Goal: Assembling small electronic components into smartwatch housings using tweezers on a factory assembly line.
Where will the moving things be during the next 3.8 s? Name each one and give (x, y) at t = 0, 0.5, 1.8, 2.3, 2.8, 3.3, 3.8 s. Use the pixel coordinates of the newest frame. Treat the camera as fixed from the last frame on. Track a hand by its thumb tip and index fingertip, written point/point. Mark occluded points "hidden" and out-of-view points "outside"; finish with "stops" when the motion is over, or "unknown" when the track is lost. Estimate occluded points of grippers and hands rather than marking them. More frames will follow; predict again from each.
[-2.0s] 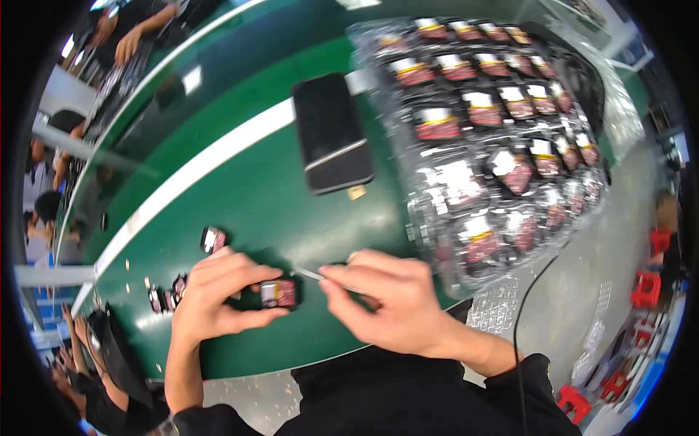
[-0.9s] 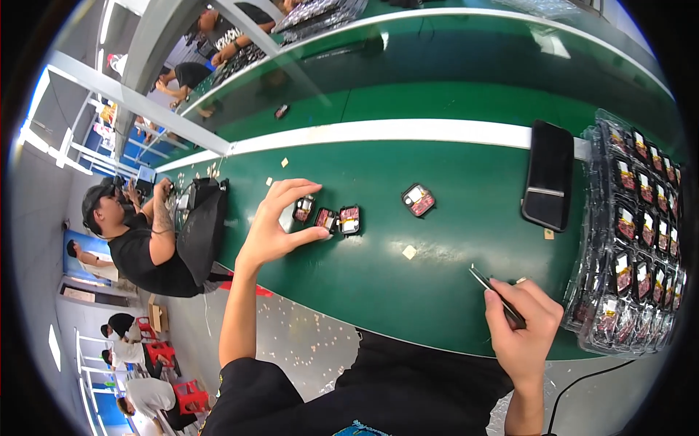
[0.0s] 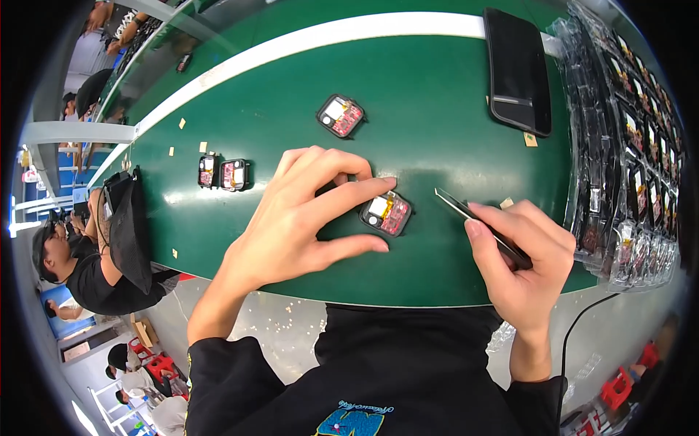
metal tweezers: (481, 226) (469, 238) (441, 222) (444, 229) (444, 231) (452, 220) (489, 209)
black smartwatch housing with red board: (387, 213) (409, 221) (410, 218) (404, 222) (403, 226) (401, 213) (420, 226)
left hand: (372, 250)/(383, 188) (392, 263)/(405, 197) (386, 268)/(399, 191) (376, 271)/(395, 196) (378, 274)/(399, 201) (384, 253)/(399, 189) (421, 251)/(423, 209)
right hand: (473, 222)/(477, 203) (472, 240)/(467, 224) (458, 234)/(452, 214) (463, 238)/(455, 220) (463, 237)/(453, 220) (470, 228)/(459, 209) (492, 220)/(496, 212)

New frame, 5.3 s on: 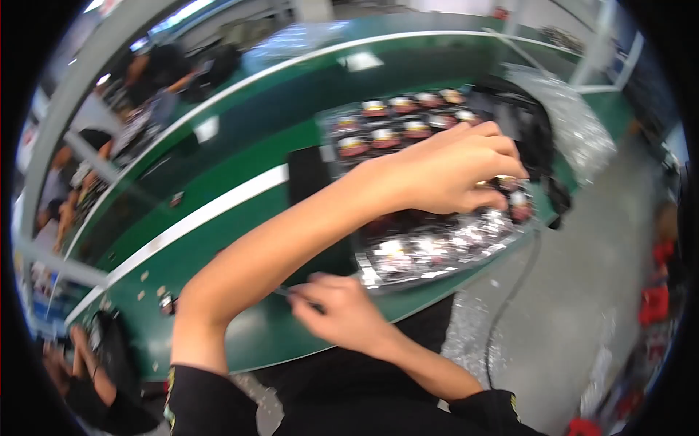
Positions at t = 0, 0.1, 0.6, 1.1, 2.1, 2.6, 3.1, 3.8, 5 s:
metal tweezers: (300, 299) (309, 294) (319, 289) hidden hidden (335, 266) (328, 277) (316, 292) (294, 292)
black smartwatch housing with red board: (177, 199) (177, 199) (198, 185) (219, 210) (290, 279) (301, 287) (301, 287) (276, 300) (275, 300)
left hand: (498, 211)/(511, 181) (423, 175)/(436, 147) (206, 189)/(200, 175) (304, 277)/(309, 265) (306, 295)/(297, 271) (315, 302)/(311, 275) (315, 306)/(309, 278) (284, 319)/(279, 286) (276, 328)/(267, 283)
right hand: (296, 301)/(293, 291) (309, 296)/(306, 286) (315, 297)/(315, 289) (343, 265)/(345, 264) (343, 273)/(349, 272) (347, 272)/(353, 271) (344, 278)/(347, 271) (320, 294)/(312, 285) (311, 300)/(291, 284)

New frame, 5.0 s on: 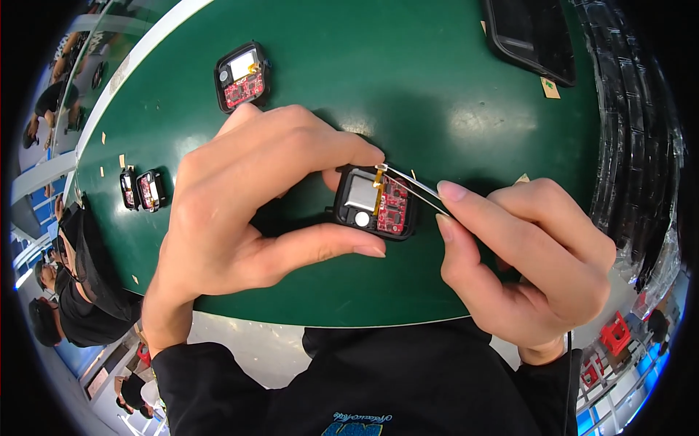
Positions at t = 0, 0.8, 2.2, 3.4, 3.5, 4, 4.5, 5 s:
metal tweezers: (433, 196) (431, 208) (426, 212) (423, 196) (436, 210) (495, 227) (463, 208) (500, 195)
black smartwatch housing with red board: (375, 203) (364, 213) (357, 213) hidden hidden hidden hidden hidden
black smartwatch housing with red board: (98, 74) (98, 74) (98, 74) (98, 74) (98, 74) (98, 74) (166, 17) (356, 164)
left hand: (361, 264)/(356, 153) (349, 286)/(354, 166) (349, 274)/(352, 174) unknown
right hand: (460, 220)/(450, 187) (460, 221)/(446, 198) (455, 220)/(445, 196) (416, 210)/(411, 173) (418, 213)/(412, 172) (458, 206)/(456, 178) (448, 207)/(451, 182) (486, 186)/(494, 159)

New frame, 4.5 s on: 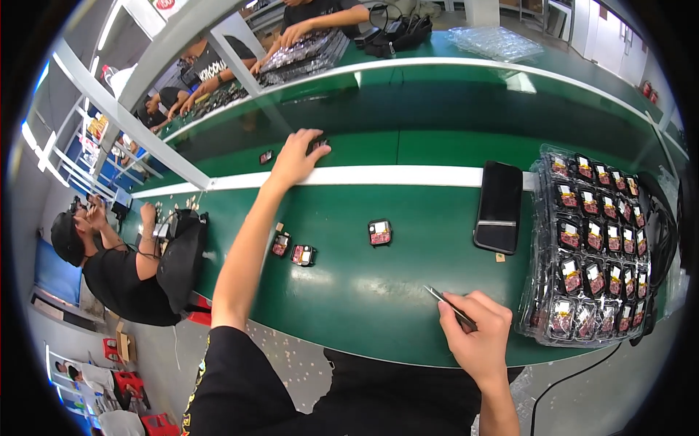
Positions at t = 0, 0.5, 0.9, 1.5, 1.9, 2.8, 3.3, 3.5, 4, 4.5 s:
metal tweezers: (451, 307) (467, 300) (467, 300) (455, 312) (443, 308) (436, 301) stops
black smartwatch housing with red board: (319, 145) (408, 279) (411, 272) (414, 300) (412, 300) (414, 296) (410, 297) stops
left hand: (329, 150)/(324, 132) (396, 295)/(431, 262) (394, 298)/(417, 252) (398, 322)/(416, 281) (395, 322)/(414, 279) (398, 322)/(413, 277) (392, 323)/(411, 279) (391, 325)/(410, 281) stops
right hand: (444, 306)/(447, 295) (462, 297)/(465, 284) (461, 298)/(465, 284) (458, 314)/(456, 300) (449, 311)/(444, 299) stops

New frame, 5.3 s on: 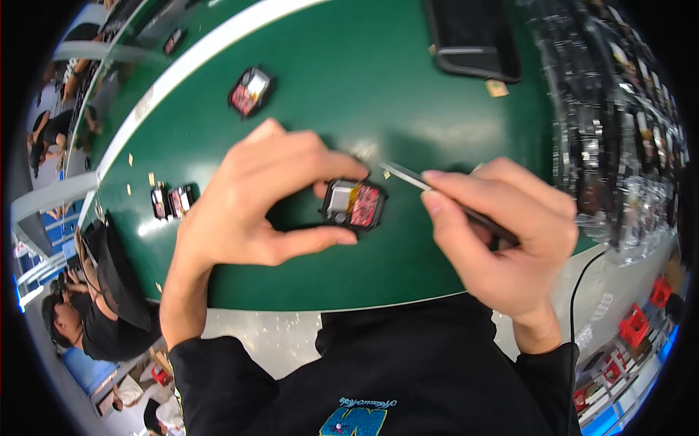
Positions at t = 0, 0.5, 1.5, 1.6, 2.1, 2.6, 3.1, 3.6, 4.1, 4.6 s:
metal tweezers: (446, 199) (440, 200) (431, 200) (429, 200) (469, 172) (465, 202) (462, 200) (437, 212) (419, 202) (406, 196)
black smartwatch housing with red board: (354, 204) (546, 279) (663, 227) (663, 227) (663, 227) hidden hidden hidden hidden hidden
black smartwatch housing with red board: (175, 41) (175, 41) (200, 28) (200, 24) (231, 62) (316, 167) (340, 180) (358, 207) stops
left hand: (347, 244)/(356, 176) (514, 297)/(593, 212) (236, 29)/(225, 22) (237, 32)/(226, 23) (344, 188)/(390, 146) (358, 229)/(339, 124) (342, 224)/(353, 143) (352, 254)/(361, 170) (352, 258)/(355, 164) (349, 258)/(351, 166)
right hand: (443, 198)/(440, 178) (424, 225)/(417, 207) (414, 200)/(419, 183) (412, 199)/(415, 183) (461, 176)/(464, 157) (450, 196)/(449, 170) (447, 199)/(448, 173) (439, 215)/(429, 195) (435, 208)/(424, 185) (429, 208)/(414, 186)

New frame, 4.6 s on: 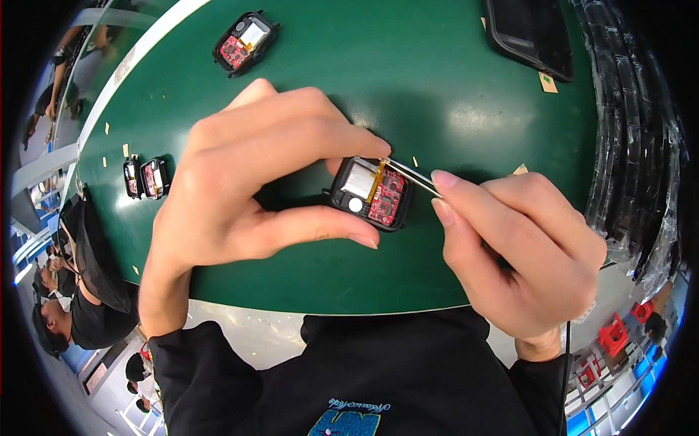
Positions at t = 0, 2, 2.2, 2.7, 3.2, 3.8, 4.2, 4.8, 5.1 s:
metal tweezers: (430, 187) (427, 199) (426, 199) (426, 200) (409, 198) (418, 215) (423, 213) stops
black smartwatch housing with red board: (370, 193) (362, 201) (360, 202) (357, 200) (359, 197) (358, 206) stops
left hand: (351, 255)/(364, 143) (343, 276)/(358, 160) (347, 280)/(359, 162) (346, 274)/(353, 160) (341, 271)/(351, 153) (343, 252)/(351, 164) (342, 263)/(354, 159) (338, 277)/(360, 161) (343, 284)/(355, 169)
right hand: (453, 203)/(446, 178) (459, 213)/(442, 190) (459, 211)/(442, 188) (458, 212)/(444, 193) (443, 222)/(428, 210) (447, 229)/(439, 209) (451, 231)/(439, 208) (452, 221)/(443, 198) (456, 220)/(448, 207)

